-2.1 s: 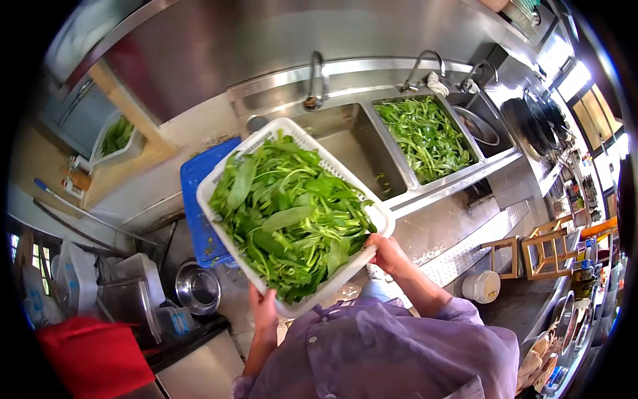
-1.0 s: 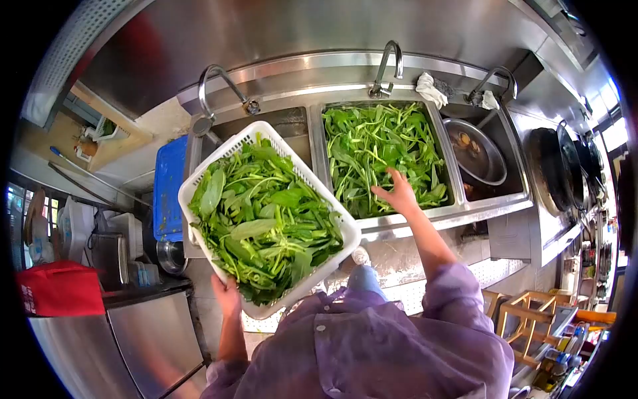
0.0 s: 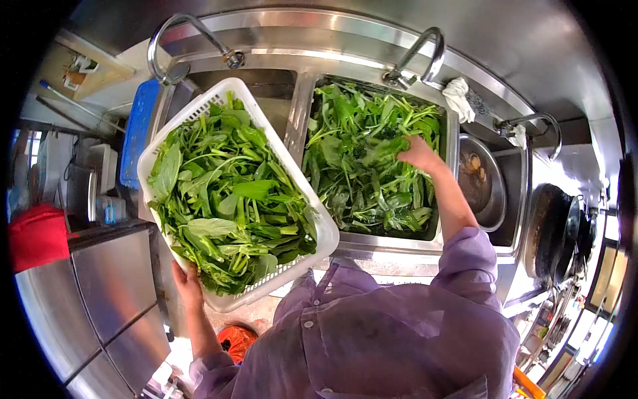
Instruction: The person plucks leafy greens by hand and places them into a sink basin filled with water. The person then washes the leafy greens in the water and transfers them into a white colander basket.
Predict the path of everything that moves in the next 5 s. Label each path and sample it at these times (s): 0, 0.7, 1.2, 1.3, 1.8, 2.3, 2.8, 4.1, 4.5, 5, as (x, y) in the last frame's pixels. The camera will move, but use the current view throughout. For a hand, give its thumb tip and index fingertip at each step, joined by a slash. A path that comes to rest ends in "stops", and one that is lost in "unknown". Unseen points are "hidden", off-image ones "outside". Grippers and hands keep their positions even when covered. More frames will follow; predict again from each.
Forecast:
white colander basket of greens: (235, 195) (234, 194) (234, 195) (235, 197) (230, 204) (225, 218) (235, 199) stops
bunch of leafy greens: (391, 152) (377, 160) (397, 156) (411, 154) (398, 147) (149, 144) (230, 165) stops
right hand: (401, 155)/(400, 144) (374, 180)/(377, 168) (414, 161)/(415, 145) (428, 158)/(425, 138) (430, 153)/(418, 124) (170, 128)/(176, 71) (306, 156)/(310, 137) (349, 177)/(360, 142) (375, 164)/(377, 157) (413, 155)/(424, 136)

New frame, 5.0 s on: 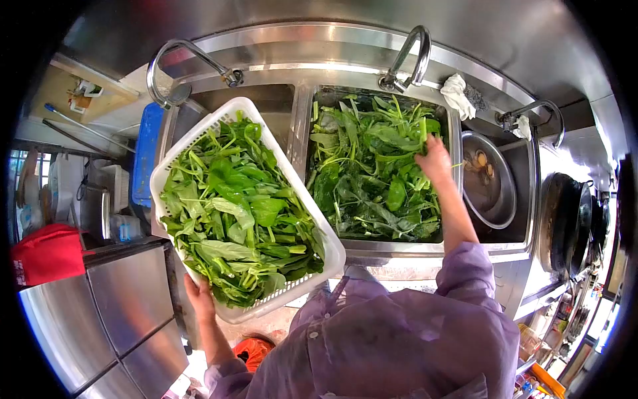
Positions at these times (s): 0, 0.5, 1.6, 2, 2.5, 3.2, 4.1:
white colander basket of greens: (245, 209) (244, 209) (236, 224) (239, 238) (244, 215) (242, 209) (236, 224)
bunch of leafy greens: (407, 145) (389, 163) (372, 127) (138, 223) (244, 197) (238, 191) hidden
bunch of leafy greens: hidden hidden hidden hidden hidden (381, 154) (399, 133)
right hand: (414, 159)/(424, 138) (388, 192)/(385, 180) (408, 123)/(386, 44) (142, 235)/(137, 158) (356, 162)/(368, 134) (375, 186)/(378, 170) (416, 126)/(400, 89)

